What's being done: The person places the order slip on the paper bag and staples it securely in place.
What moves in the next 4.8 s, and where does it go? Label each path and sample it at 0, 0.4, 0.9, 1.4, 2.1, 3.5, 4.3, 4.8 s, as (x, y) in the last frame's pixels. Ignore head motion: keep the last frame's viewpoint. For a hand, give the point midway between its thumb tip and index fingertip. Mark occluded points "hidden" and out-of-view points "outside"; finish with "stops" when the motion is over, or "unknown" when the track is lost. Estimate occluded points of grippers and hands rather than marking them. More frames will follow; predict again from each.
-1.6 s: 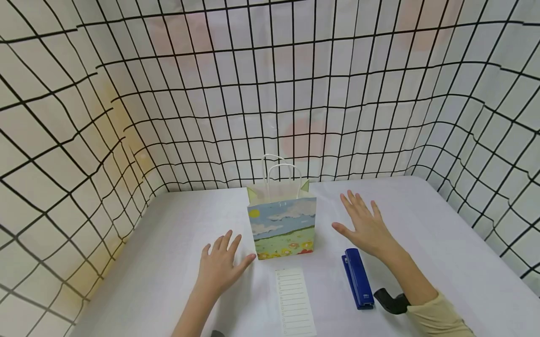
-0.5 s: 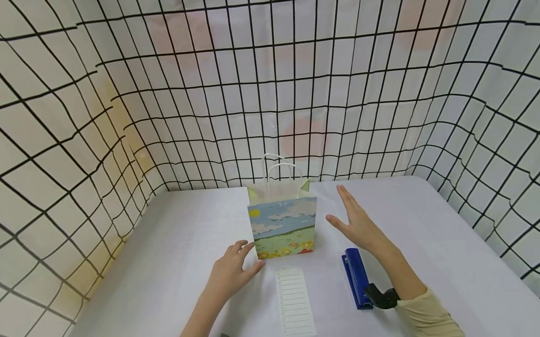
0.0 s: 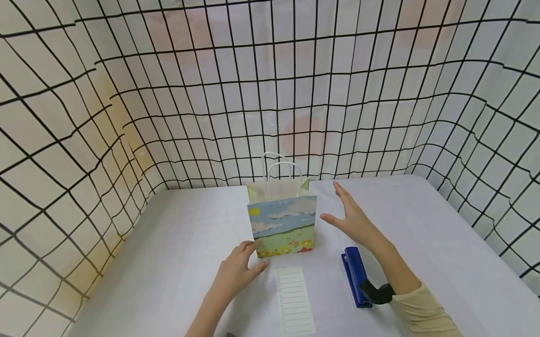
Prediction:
left hand: (269, 251) (275, 255) (283, 261) (285, 264) (287, 266) (293, 279) (293, 278) (288, 272)

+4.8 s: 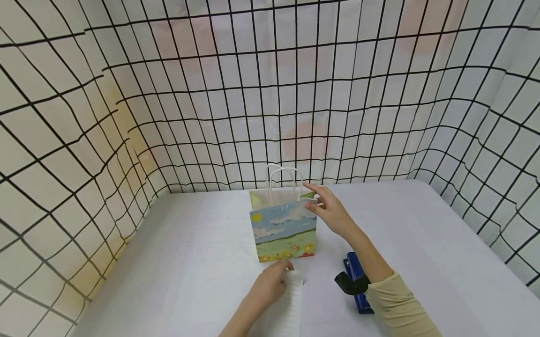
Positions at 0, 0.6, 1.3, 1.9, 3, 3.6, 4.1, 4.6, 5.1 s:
white lined order slip: (289, 305) (291, 300) (292, 279) (291, 263) (287, 240) (288, 233) (287, 229) (284, 226) (285, 225)
left hand: (290, 276) (289, 269) (291, 253) (288, 241) (286, 225) (284, 219) (283, 211) (281, 208) (280, 206)
right hand: (307, 194) (305, 199) (305, 201) (305, 203) (301, 207) stops

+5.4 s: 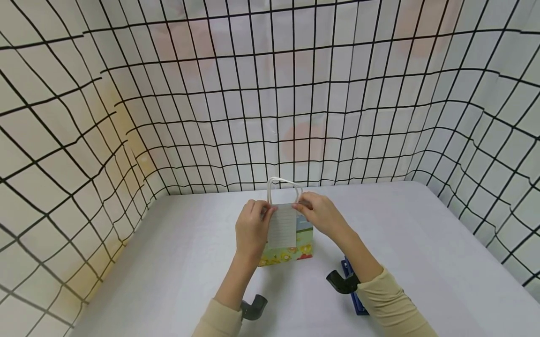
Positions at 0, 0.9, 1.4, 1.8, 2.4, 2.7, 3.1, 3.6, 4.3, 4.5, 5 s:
right hand: (299, 208) (299, 209) (297, 209) (298, 210) (299, 209) (303, 204) (316, 204) (326, 216) (350, 239) (355, 244) (358, 255)

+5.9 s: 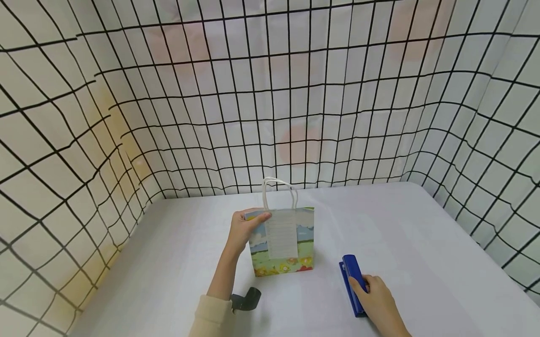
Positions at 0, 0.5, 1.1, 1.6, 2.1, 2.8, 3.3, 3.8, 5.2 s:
blue stapler: (354, 285) (355, 284) (353, 277) (352, 266) (357, 252) (350, 246) (347, 239) (352, 224) (341, 195)
right hand: (360, 278) (359, 284) (355, 281) (356, 265) (370, 244) (363, 239) (359, 232) (357, 219) (341, 189)

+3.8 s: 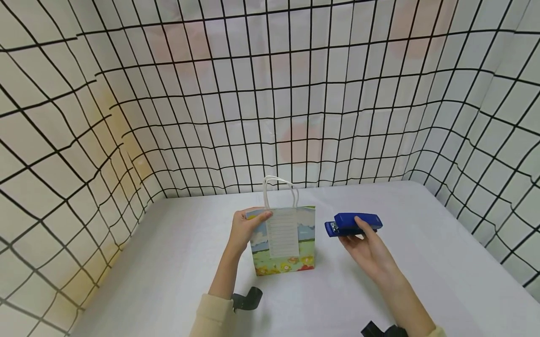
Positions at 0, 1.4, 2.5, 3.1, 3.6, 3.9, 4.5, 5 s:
blue stapler: (354, 224) (343, 194) (329, 182) (320, 176) (313, 174) (307, 176) (293, 178) (286, 186)
right hand: (359, 218) (342, 188) (325, 180) (319, 172) (309, 176) (305, 179) (294, 182) (287, 190)

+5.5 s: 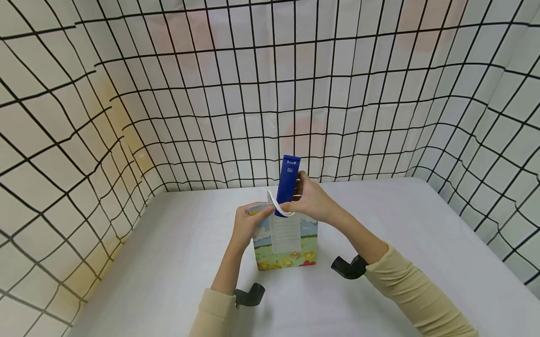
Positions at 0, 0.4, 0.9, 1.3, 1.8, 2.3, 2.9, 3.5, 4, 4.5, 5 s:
left hand: (278, 208) (277, 208) (277, 208) (277, 208) (278, 209) (279, 209) (287, 207) stops

